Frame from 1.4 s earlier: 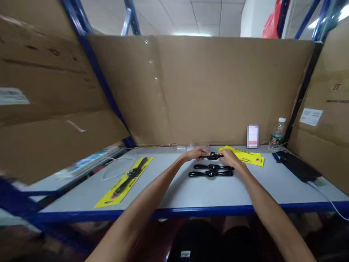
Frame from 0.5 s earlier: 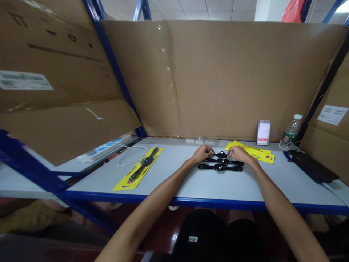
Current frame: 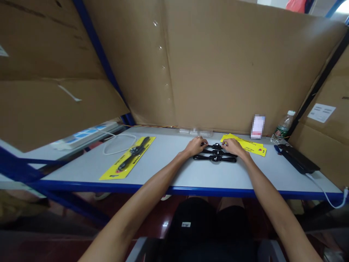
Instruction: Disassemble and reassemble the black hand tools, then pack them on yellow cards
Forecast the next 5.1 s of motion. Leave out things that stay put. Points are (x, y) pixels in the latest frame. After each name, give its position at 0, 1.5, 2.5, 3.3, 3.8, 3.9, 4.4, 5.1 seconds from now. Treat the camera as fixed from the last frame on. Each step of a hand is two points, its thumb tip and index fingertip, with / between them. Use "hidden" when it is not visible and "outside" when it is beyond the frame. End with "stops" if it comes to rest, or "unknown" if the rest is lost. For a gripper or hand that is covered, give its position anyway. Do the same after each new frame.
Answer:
black spokeshave hand tool: (135, 151) hidden (157, 149) (159, 149) (169, 142) (176, 138) (209, 134) (211, 133)
yellow card with white back: (130, 158) (130, 158) (152, 155) (155, 149) (166, 142) (173, 136) (207, 132) (208, 132)
clear plastic blister cover: (133, 154) hidden (158, 149) (160, 148) (170, 141) (176, 137) (210, 133) (211, 132)
left hand: (206, 145)/(208, 145) (159, 140)/(150, 137) (163, 154)/(155, 147) (166, 151)/(158, 145) (173, 144)/(170, 132) (180, 140)/(177, 127) (211, 138)/(214, 124) (208, 139)/(215, 123)
right hand: (223, 146)/(222, 146) (223, 146)/(222, 146) (223, 146)/(221, 146) (223, 147)/(221, 146) (223, 144)/(221, 145) (223, 139)/(221, 142) (229, 126)/(225, 128) (229, 126)/(224, 128)

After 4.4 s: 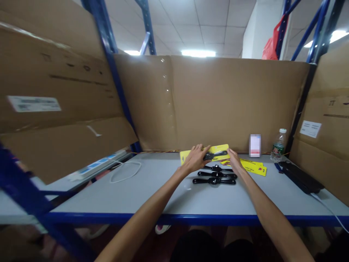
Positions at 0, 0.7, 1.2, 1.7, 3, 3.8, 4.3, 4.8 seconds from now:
black spokeshave hand tool: (208, 156) (210, 155) hidden hidden hidden (180, 154) (183, 156) (185, 155)
yellow card with white back: (206, 154) (206, 154) (190, 143) (193, 152) (195, 154) (196, 172) (247, 157) (247, 156)
clear plastic blister cover: (208, 155) (210, 154) hidden hidden hidden (184, 153) stops
left hand: (211, 160)/(212, 146) (208, 160)/(213, 145) (182, 134)/(195, 136) (183, 145)/(198, 144) (188, 146)/(200, 147) (171, 152)/(183, 150) stops
right hand: (226, 147)/(223, 149) (226, 147)/(223, 148) (218, 151)/(218, 157) (206, 165)/(202, 164) (201, 171)/(202, 171) (218, 188)/(215, 188) (275, 163)/(281, 167) (265, 158)/(269, 161)

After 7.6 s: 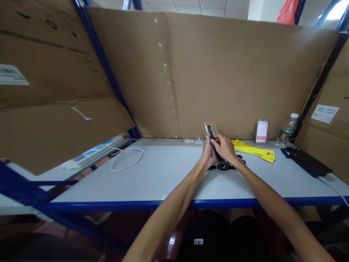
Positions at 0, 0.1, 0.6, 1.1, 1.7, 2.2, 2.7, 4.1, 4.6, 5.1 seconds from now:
black spokeshave hand tool: (214, 145) (214, 145) (215, 144) (216, 145) (217, 143) (217, 145) (216, 145) (239, 135) (236, 135) (232, 137)
clear plastic blister cover: (213, 142) (214, 142) (216, 141) (217, 143) (219, 144) (222, 148) hidden (199, 134) (203, 138) hidden
right hand: (212, 140)/(213, 140) (212, 140)/(213, 140) (213, 140)/(214, 139) (216, 140)/(214, 139) (217, 140)/(215, 138) (220, 139)/(216, 138) (220, 141)/(215, 138) (240, 131)/(239, 129) (236, 132)/(236, 130) (232, 134)/(231, 135)

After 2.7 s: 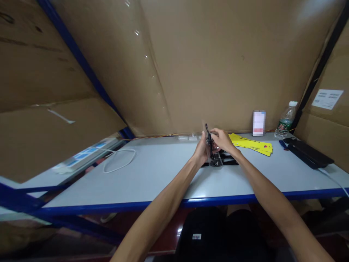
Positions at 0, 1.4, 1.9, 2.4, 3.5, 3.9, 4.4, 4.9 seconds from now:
black spokeshave hand tool: (209, 141) (234, 128) (231, 129) (226, 131) (211, 130) (212, 134) (197, 134) (195, 135)
clear plastic blister cover: hidden (189, 131) (193, 136) hidden (195, 136) stops
right hand: (213, 136)/(208, 133) (234, 125)/(233, 123) (230, 126)/(230, 124) (225, 129)/(225, 130) (218, 127)/(215, 131) (220, 131)/(218, 132) (236, 132)/(234, 133) (233, 132)/(228, 132)

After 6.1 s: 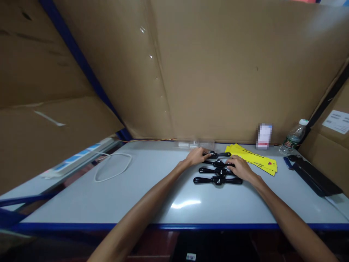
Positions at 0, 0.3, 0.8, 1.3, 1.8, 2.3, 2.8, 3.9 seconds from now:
black spokeshave hand tool: (213, 155) (217, 157) (216, 159) stops
left hand: (211, 154)/(206, 159) (213, 156)/(210, 159) (210, 157)/(210, 159) (201, 155)/(201, 156) (201, 156)/(202, 157) (202, 153)/(203, 154) (202, 150)/(204, 150) (202, 147)/(206, 146)
right hand: (228, 166)/(225, 165) (228, 167)/(224, 165) (237, 156)/(234, 157) (239, 156)/(234, 155) (235, 159)/(232, 158) (236, 157)/(234, 159) unknown

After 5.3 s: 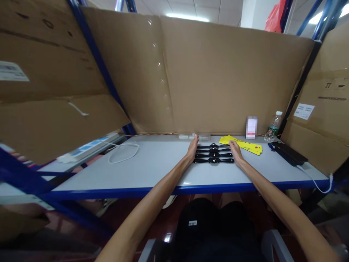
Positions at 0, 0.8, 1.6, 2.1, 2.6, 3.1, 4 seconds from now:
black spokeshave hand tool: (213, 146) (213, 147) (212, 147) (196, 146) (173, 146) stops
black spokeshave hand tool: (214, 151) (213, 151) (213, 152) (197, 150) (174, 151) (171, 152) (171, 152)
black spokeshave hand tool: (214, 156) (214, 156) (214, 155) (198, 155) (174, 155) (170, 157) (170, 157)
left hand: (195, 135)/(200, 136) (208, 145)/(207, 139) (209, 155)/(209, 148) (191, 155)/(193, 148) (166, 156)/(169, 149) (166, 153)/(170, 144) (206, 164)/(210, 160)
right hand: (229, 141)/(227, 142) (231, 142)/(228, 143) (223, 152)/(222, 154) (220, 156)/(219, 159) (220, 156)/(219, 159) (220, 155)/(219, 158) (220, 152)/(221, 155)

